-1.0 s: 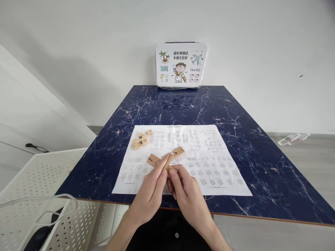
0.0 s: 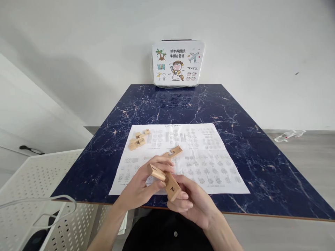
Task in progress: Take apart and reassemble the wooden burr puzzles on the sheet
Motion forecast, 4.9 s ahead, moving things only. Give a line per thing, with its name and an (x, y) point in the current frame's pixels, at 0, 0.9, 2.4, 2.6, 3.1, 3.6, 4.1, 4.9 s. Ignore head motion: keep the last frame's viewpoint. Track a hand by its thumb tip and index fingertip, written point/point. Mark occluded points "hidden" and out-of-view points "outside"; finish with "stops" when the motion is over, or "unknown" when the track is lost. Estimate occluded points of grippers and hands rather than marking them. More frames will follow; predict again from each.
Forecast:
darker wooden cross burr puzzle: (166, 180) (151, 160) (155, 177) (157, 174) (162, 183) (163, 186) (171, 174) (224, 132)
flat notched wooden puzzle piece: (174, 151) (168, 159) (158, 165) (157, 168) (161, 180) (159, 185) hidden hidden
left hand: (167, 181)/(175, 174) (147, 156)/(154, 152) (159, 176)/(151, 151) (164, 191)/(153, 151) (175, 225)/(165, 162) (175, 221)/(158, 155) (165, 200)/(154, 155) (155, 175)/(158, 167)
right hand: (171, 176)/(172, 190) (174, 162)/(171, 161) (167, 171)/(166, 163) (167, 171)/(163, 167) (173, 177)/(166, 181) (171, 181)/(172, 184) (183, 171)/(181, 179) (226, 132)/(232, 132)

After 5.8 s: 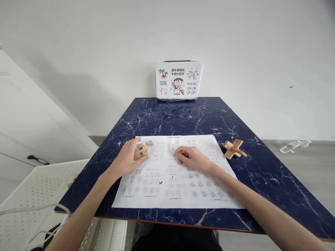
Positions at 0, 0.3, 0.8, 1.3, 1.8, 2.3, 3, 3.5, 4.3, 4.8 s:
pale wooden block burr puzzle: (142, 150) (144, 149) (168, 150) (165, 157) (163, 158) (164, 159) (167, 154) (168, 152) (166, 148) (167, 147)
left hand: (148, 156)/(143, 139) (151, 155)/(147, 140) (177, 160)/(172, 144) (161, 149)/(163, 142) (160, 148)/(161, 142) (163, 150)/(163, 141) (161, 151)/(163, 147) (161, 154)/(162, 146) (162, 155)/(160, 149) (159, 144)/(156, 142)
right hand: (176, 154)/(175, 159) (178, 153)/(175, 157) (178, 153)/(176, 147) (173, 162)/(168, 154) (173, 162)/(169, 159) (170, 166)/(165, 159) (175, 158)/(174, 153) (177, 155)/(176, 151) (178, 149)/(180, 147) (179, 149)/(179, 145)

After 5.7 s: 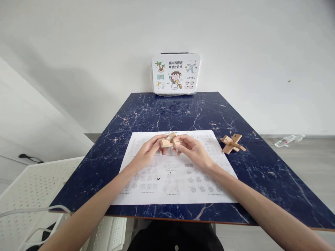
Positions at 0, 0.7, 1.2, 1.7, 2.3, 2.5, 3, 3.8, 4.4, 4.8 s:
pale wooden block burr puzzle: (170, 142) (166, 145) (171, 142) (170, 141) (168, 153) (167, 152) (167, 154) (165, 157) (164, 159) (167, 152)
left hand: (163, 141)/(170, 138) (167, 149)/(169, 136) (167, 143)/(171, 141) (159, 136)/(164, 140) (166, 145)/(175, 145) (165, 143)/(170, 144) (164, 144)/(166, 144) (165, 146)/(168, 149) (166, 150)/(167, 151) (163, 140)/(175, 144)
right hand: (175, 145)/(173, 142) (170, 153)/(168, 149) (176, 144)/(174, 139) (184, 134)/(181, 133) (172, 152)/(174, 148) (169, 156)/(172, 150) (168, 157)/(174, 156) (167, 162)/(175, 160) (166, 165)/(174, 161) (170, 153)/(180, 156)

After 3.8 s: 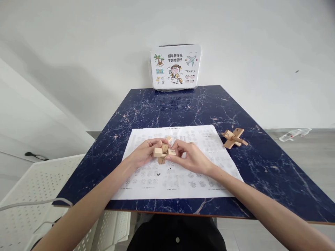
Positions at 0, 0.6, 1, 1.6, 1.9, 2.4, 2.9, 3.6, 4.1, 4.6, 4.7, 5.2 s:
pale wooden block burr puzzle: (164, 153) (164, 154) (166, 148) (169, 143) (168, 144) (168, 144) (153, 129) (162, 135) (164, 138) (166, 139) (163, 135) (161, 134)
pale wooden puzzle bar: (168, 139) (168, 139) hidden hidden hidden hidden (163, 144) (172, 139) (175, 137) (176, 146) (176, 143) (173, 138)
left hand: (163, 142)/(167, 144) (165, 146)/(166, 147) (161, 136)/(174, 140) (174, 160)/(173, 135) (173, 160)/(172, 138) (173, 160)/(171, 138) (160, 134)/(155, 125) (170, 145)/(163, 130) (173, 147)/(164, 130) (174, 150)/(166, 131) (171, 145)/(162, 129) (169, 144)/(160, 128)
right hand: (166, 158)/(174, 155) (164, 160)/(173, 157) (169, 148)/(180, 151) (174, 137)/(179, 149) (171, 140)/(179, 149) (171, 139)/(180, 149) (171, 149)/(164, 140) (171, 144)/(176, 135) (173, 142)/(168, 144) (175, 136)/(167, 139) (174, 140)/(168, 134) (178, 137)/(174, 134)

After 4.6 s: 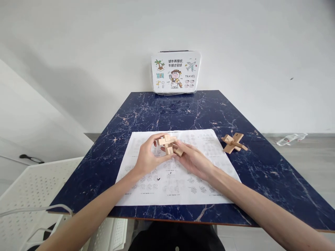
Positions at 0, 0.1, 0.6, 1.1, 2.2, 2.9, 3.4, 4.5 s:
pale wooden block burr puzzle: (167, 143) (164, 139) (162, 138) (165, 141) (167, 146) (168, 150) (191, 127) (212, 127)
pale wooden puzzle bar: (177, 151) (177, 147) (173, 142) (173, 144) hidden hidden hidden hidden
left hand: (175, 154)/(167, 135) (171, 150)/(163, 133) (170, 148)/(161, 131) (173, 152)/(165, 134) (174, 160)/(170, 139) (174, 164)/(171, 141) (168, 146)/(164, 132) (170, 154)/(166, 158)
right hand: (176, 140)/(168, 143) (175, 144)/(169, 138) (179, 141)/(175, 138) (177, 146)/(171, 141) (177, 145)/(174, 139) (175, 149)/(177, 160) (189, 130)/(191, 133) (170, 148)/(172, 154)

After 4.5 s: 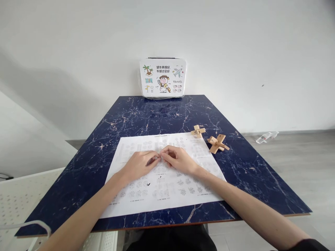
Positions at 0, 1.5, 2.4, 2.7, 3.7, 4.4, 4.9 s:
darker wooden cross burr puzzle: (218, 144) (220, 142) (161, 157) (160, 158) (160, 158) (159, 159) (158, 160)
left hand: (159, 159)/(156, 164) (159, 159)/(160, 161) (164, 177)/(164, 145) (164, 175)/(162, 147) (165, 173)/(161, 148) (164, 174)/(161, 148) (164, 176)/(162, 147)
right hand: (160, 154)/(162, 159) (228, 138)/(236, 146) (168, 155)/(179, 172) (168, 153)/(174, 167) (167, 151)/(170, 156) (166, 154)/(168, 157) (167, 162)/(164, 159)

